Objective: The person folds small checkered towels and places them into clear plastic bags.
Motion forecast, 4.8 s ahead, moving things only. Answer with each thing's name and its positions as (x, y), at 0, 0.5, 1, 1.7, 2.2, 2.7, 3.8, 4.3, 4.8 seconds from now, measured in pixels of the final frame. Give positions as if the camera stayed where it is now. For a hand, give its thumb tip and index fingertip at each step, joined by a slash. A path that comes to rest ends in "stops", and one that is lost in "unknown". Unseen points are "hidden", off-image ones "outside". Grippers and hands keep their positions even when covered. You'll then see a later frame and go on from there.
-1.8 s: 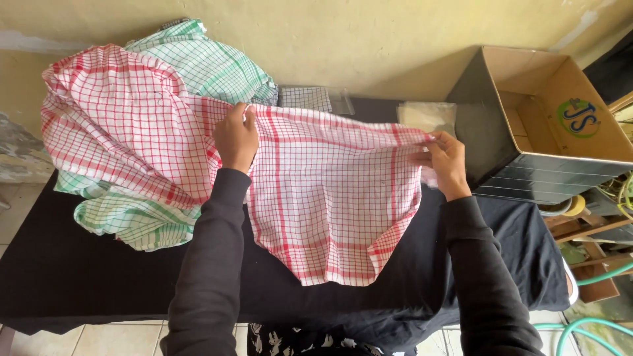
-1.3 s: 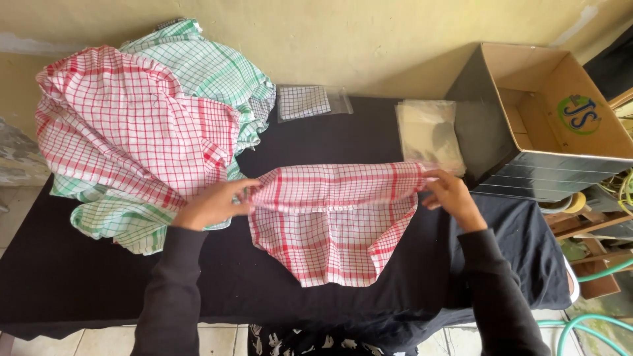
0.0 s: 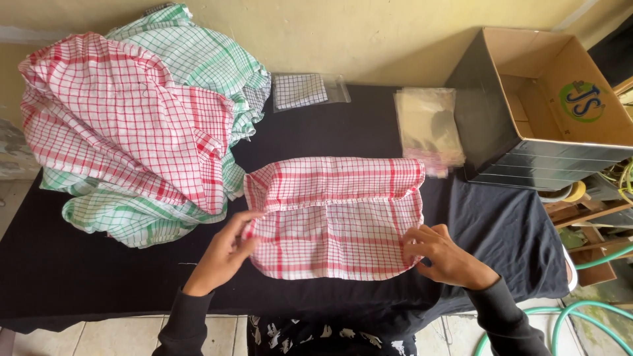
left hand: (255, 243)/(259, 217) (255, 267)/(249, 250) (253, 180)/(245, 170) (265, 180)/(249, 167) (264, 184)/(257, 160) (252, 159)/(241, 142) (266, 177)/(258, 167) (247, 152)/(250, 137) (254, 223)/(237, 197)
right hand: (417, 266)/(407, 263) (439, 286)/(441, 284) (426, 200)/(428, 191) (417, 187)/(415, 162) (426, 179)/(415, 162) (425, 185)/(412, 169) (388, 177)/(384, 159) (399, 167)/(400, 145) (418, 239)/(427, 212)

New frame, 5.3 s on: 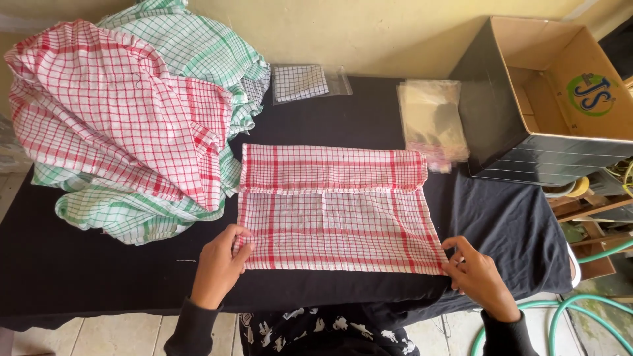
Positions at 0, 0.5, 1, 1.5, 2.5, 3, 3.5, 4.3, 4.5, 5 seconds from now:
red and white checkered towel: (336, 208) (336, 214) (335, 210) (335, 210) (334, 211) (336, 213) (332, 214) (335, 187) (334, 183) (333, 181)
left hand: (252, 244)/(247, 237) (251, 187)/(243, 173) (245, 178)/(236, 158) (245, 185)/(241, 160) (298, 182)/(286, 156) (261, 189)/(257, 168) (246, 276)/(246, 272) (241, 173)/(242, 169) (246, 159)/(243, 160) (244, 161)/(242, 160)
right hand: (445, 266)/(443, 251) (430, 203)/(435, 195) (426, 180)/(434, 167) (426, 191)/(429, 176) (381, 186)/(380, 162) (404, 195)/(400, 171) (442, 281)/(433, 276) (429, 185)/(427, 178) (421, 172)/(423, 167) (412, 165)/(420, 162)

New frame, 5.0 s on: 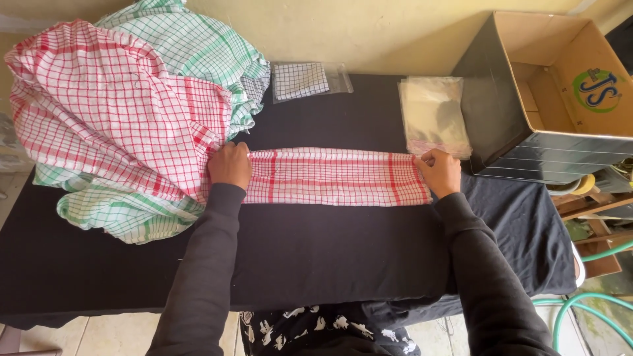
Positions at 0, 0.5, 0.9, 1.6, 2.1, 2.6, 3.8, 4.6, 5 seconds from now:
left hand: (245, 158)/(244, 157) (278, 161)/(275, 154) (294, 158)/(291, 155) (290, 149)/(288, 143) (306, 179)/(303, 156) (279, 177)/(281, 157) (396, 183)/(416, 178) (413, 189)/(419, 182) (425, 192)/(423, 176)
right hand: (415, 161)/(422, 159) (387, 162)/(382, 155) (371, 162)/(375, 157) (370, 155)/(369, 145) (372, 178)/(375, 154) (436, 183)/(428, 178) (430, 193)/(422, 187) (429, 202)/(427, 197) (434, 202)/(429, 203)

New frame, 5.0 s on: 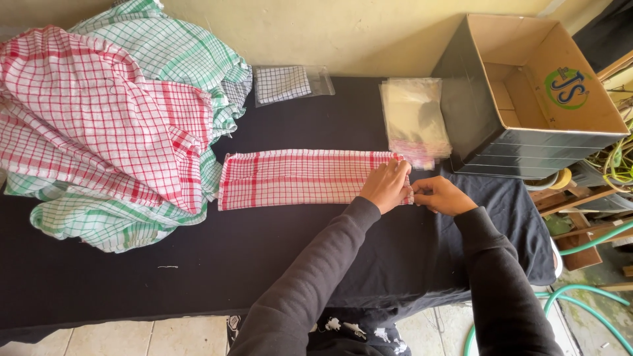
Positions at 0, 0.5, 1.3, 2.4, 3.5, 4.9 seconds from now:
red and white checkered towel: (315, 178) (315, 178) (317, 179) (314, 180) (346, 175) (349, 181)
left hand: (407, 191)/(405, 175) (407, 202)/(408, 190) (325, 169)/(320, 148) (244, 159)/(232, 155) (318, 198)/(317, 168) (309, 202)/(313, 197)
right hand: (416, 200)/(411, 201) (412, 199)/(413, 208) (366, 183)/(370, 161) (296, 179)/(287, 159) (357, 154)/(356, 155) (385, 185)/(390, 178)

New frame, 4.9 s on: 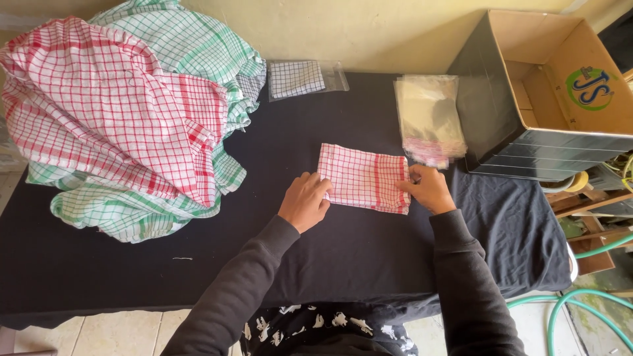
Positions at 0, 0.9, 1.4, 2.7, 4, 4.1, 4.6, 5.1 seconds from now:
red and white checkered towel: (364, 178) (362, 179) (362, 180) (373, 180) (389, 180) stops
left hand: (323, 199)/(328, 193) (349, 186)/(359, 168) (338, 169)/(336, 146) (355, 172)/(358, 143) (375, 211)/(384, 199) (386, 218)/(395, 198) (393, 230)/(402, 209) (374, 193)/(376, 183)
right hand: (400, 183)/(405, 176) (369, 193)/(371, 168) (388, 185)/(393, 163) (357, 155)/(356, 158) (402, 175)/(422, 154) (403, 175)/(411, 151) (391, 175)/(383, 154) (421, 151)/(430, 138)

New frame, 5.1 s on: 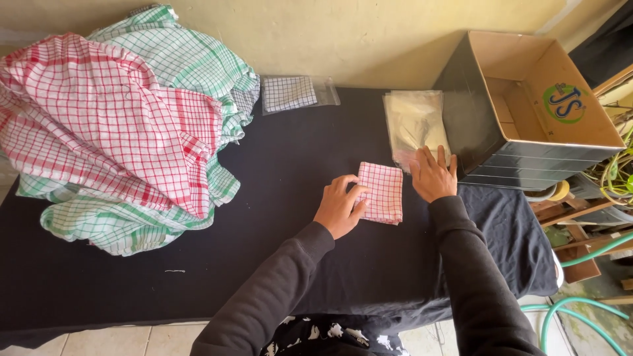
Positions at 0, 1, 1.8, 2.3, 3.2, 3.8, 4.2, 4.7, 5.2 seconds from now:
clear plastic bag: (415, 131) (327, 154) (329, 169) (324, 168) (325, 161) (323, 167) (325, 161) (290, 154) (285, 150)
left hand: (366, 203)/(367, 194) (317, 151)/(309, 142) (306, 153)/(304, 156) (294, 154)/(293, 158) (298, 150)/(291, 160) (294, 142)/(306, 133) (315, 156)/(313, 137) (285, 143)/(275, 125) (285, 145)/(269, 121)
right hand: (410, 163)/(417, 150) (365, 151)/(363, 147) (348, 173)/(354, 169) (346, 177)/(339, 170) (347, 173)/(356, 179) (327, 191)/(320, 167) (325, 192)/(322, 160) (380, 169)/(372, 160) (380, 182)/(406, 184)

